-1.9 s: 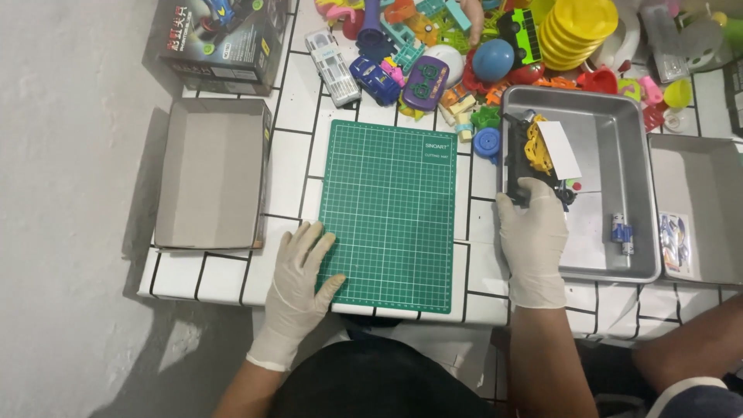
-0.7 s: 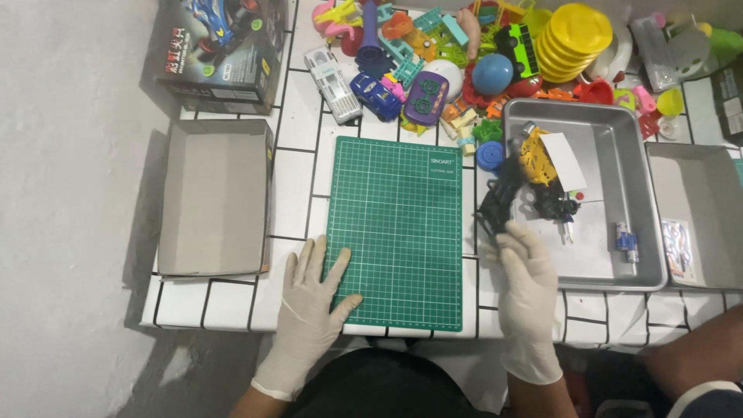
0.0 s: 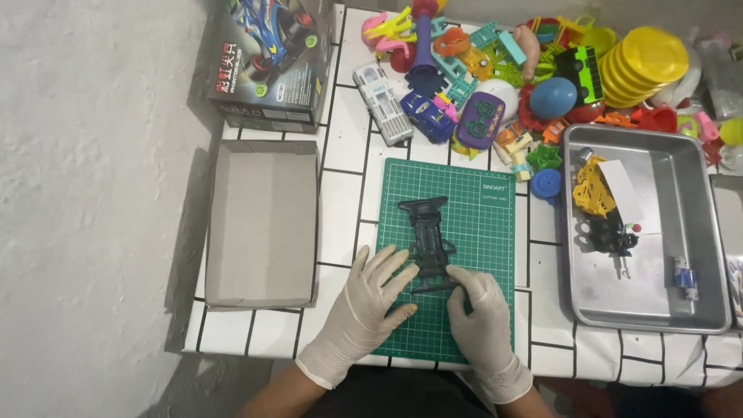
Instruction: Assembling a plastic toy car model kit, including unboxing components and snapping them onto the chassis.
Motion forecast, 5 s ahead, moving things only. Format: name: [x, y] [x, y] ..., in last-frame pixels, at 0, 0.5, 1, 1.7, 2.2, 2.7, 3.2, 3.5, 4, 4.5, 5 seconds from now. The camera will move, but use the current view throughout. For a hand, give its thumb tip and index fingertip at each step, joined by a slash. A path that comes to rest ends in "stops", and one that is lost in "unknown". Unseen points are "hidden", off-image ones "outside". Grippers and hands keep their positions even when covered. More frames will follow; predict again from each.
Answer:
black toy car chassis: [428, 243] [432, 248] [436, 251] [433, 257] [432, 261] [433, 261] stops
left hand: [417, 306]/[417, 269] [414, 298]/[416, 278] [413, 295]/[416, 286] [414, 304]/[415, 297] [415, 307]/[412, 300] [416, 307]/[413, 300] [417, 308]/[414, 301] [418, 308]/[415, 301] [420, 307]/[418, 299] [421, 317]/[423, 293] [423, 313]/[425, 287]
right hand: [462, 289]/[451, 269] [450, 296]/[467, 262] [453, 300]/[460, 292] [454, 310]/[458, 302] [449, 314]/[455, 306] [450, 311]/[457, 307] [450, 312]/[457, 307] [449, 313]/[457, 307] [450, 314]/[458, 308] [534, 305]/[537, 302] [630, 252]/[614, 234]

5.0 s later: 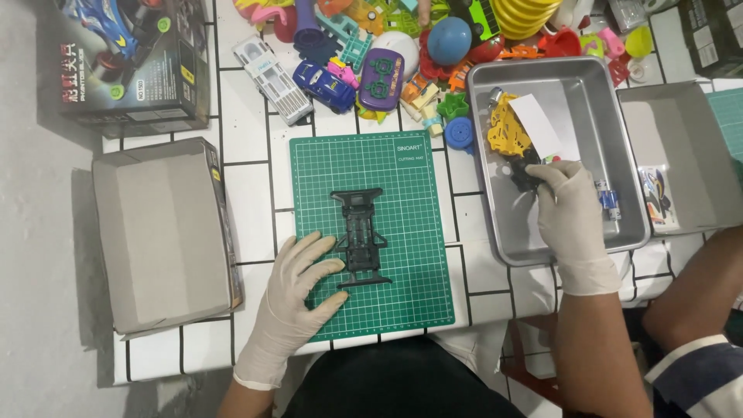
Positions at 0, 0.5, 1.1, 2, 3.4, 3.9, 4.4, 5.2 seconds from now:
small black wheel ring: hidden hidden hidden [417, 155] [413, 138] stops
small black wheel ring: hidden hidden hidden hidden [538, 202] [530, 195] [427, 172] [419, 156]
left hand: [346, 291]/[342, 266] [341, 286]/[342, 265] [379, 270]/[380, 255] [417, 166]/[420, 149] [415, 148]/[421, 133] [415, 148]/[420, 127] [411, 145]/[420, 132] [410, 146]/[418, 133]
right hand: [547, 186]/[530, 171] [538, 176]/[530, 169] [539, 174]/[533, 173] [496, 190]/[494, 172] [523, 204]/[527, 202] [531, 204]/[523, 177] [423, 178]/[424, 168] [418, 164]/[419, 154]

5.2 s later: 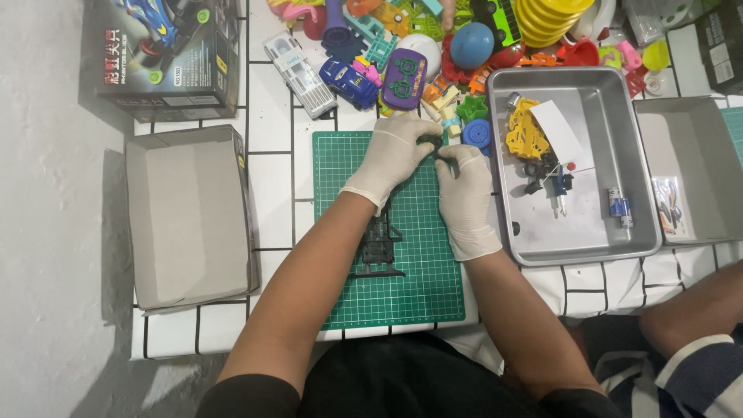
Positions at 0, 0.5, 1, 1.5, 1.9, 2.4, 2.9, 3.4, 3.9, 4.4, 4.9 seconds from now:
small black wheel ring: hidden hidden hidden [551, 153] [552, 155] [532, 136] [424, 136] [423, 144] stops
small black wheel ring: hidden hidden hidden [558, 172] [560, 174] [581, 173] [545, 165] [438, 182] [433, 171] [429, 158] [432, 153]
left hand: [432, 146]/[440, 133] [431, 145]/[440, 133] [452, 139]/[456, 123] [543, 156]/[543, 150] [542, 155]/[543, 152] [547, 142]/[545, 138] [426, 134]/[427, 130] [419, 136]/[421, 135] [418, 141]/[423, 133] [420, 141]/[423, 136] [426, 161]/[424, 137]
right hand: [440, 163]/[442, 153] [441, 165]/[447, 150] [519, 172]/[523, 153] [546, 176]/[555, 169] [548, 177]/[556, 170] [563, 178]/[578, 165] [547, 168]/[550, 150] [435, 187]/[436, 174] [435, 180]/[433, 174] [429, 165]/[432, 156] [437, 167]/[449, 147]

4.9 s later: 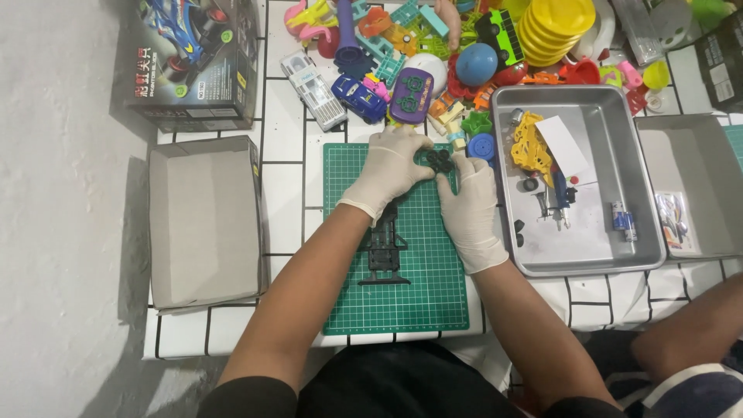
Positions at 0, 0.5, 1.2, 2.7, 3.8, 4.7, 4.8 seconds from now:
small black tire: [519, 225] [519, 225] [519, 225] hidden [422, 152] [417, 157] [417, 155]
small black tire: [519, 240] [519, 240] [519, 240] [537, 243] [513, 218] [421, 178] [420, 174]
left hand: [431, 173]/[430, 151] [434, 174]/[432, 150] [431, 173]/[430, 149] [526, 210]/[523, 213] [423, 161]/[428, 145] [415, 160]/[418, 149] [415, 158]/[418, 148]
right hand: [442, 179]/[454, 160] [443, 178]/[454, 162] [443, 180]/[453, 150] [520, 248]/[522, 237] [517, 228]/[520, 209] [427, 185]/[424, 182] [427, 182]/[424, 179]

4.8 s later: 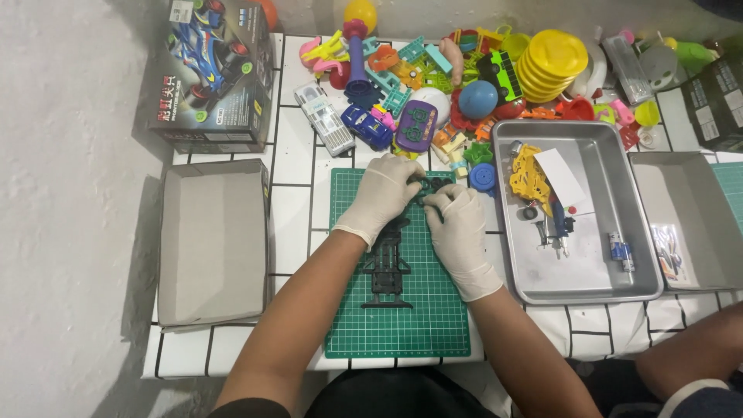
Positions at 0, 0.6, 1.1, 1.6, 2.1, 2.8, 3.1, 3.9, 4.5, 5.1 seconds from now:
left hand: [419, 185]/[422, 175] [421, 184]/[423, 174] [427, 202]/[426, 174] [425, 200]/[427, 175] [423, 200]/[429, 175] [424, 199]/[430, 175] [425, 201]/[430, 170] [426, 203]/[434, 177] [427, 204]/[428, 176] [382, 303]/[397, 295]
right hand: [430, 209]/[428, 205] [431, 205]/[428, 204] [448, 209]/[451, 184] [445, 211]/[453, 179] [444, 212]/[452, 179] [443, 212]/[452, 180] [447, 211]/[454, 178] [449, 206]/[451, 180] [447, 204]/[450, 180] [449, 234]/[450, 209]

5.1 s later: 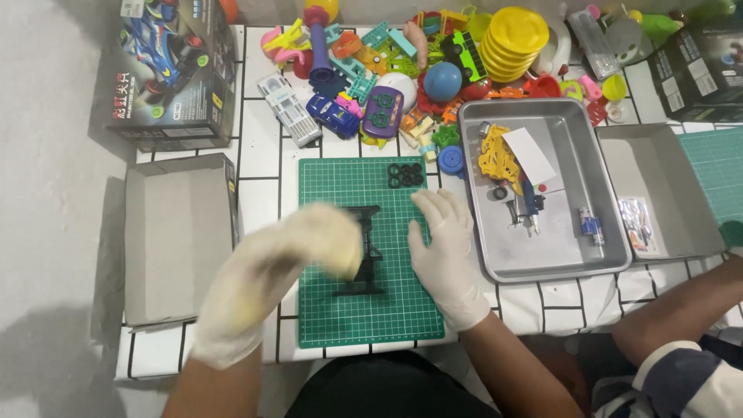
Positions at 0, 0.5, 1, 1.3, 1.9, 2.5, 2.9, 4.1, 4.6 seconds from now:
small black tire: [500, 193] [500, 193] [500, 193] [506, 196] [509, 195] [420, 224] [408, 186] [378, 191] [377, 189]
small black tire: hidden hidden hidden hidden [527, 205] [428, 225] [377, 184] [374, 173] [376, 175]
right hand: [416, 222]/[415, 196] [540, 230]/[547, 207] [541, 210]/[544, 205] [507, 202]/[506, 195] [511, 204]/[516, 194] [416, 233]/[425, 231] [403, 192]/[411, 189] [385, 200]/[382, 179] [383, 199]/[385, 176]

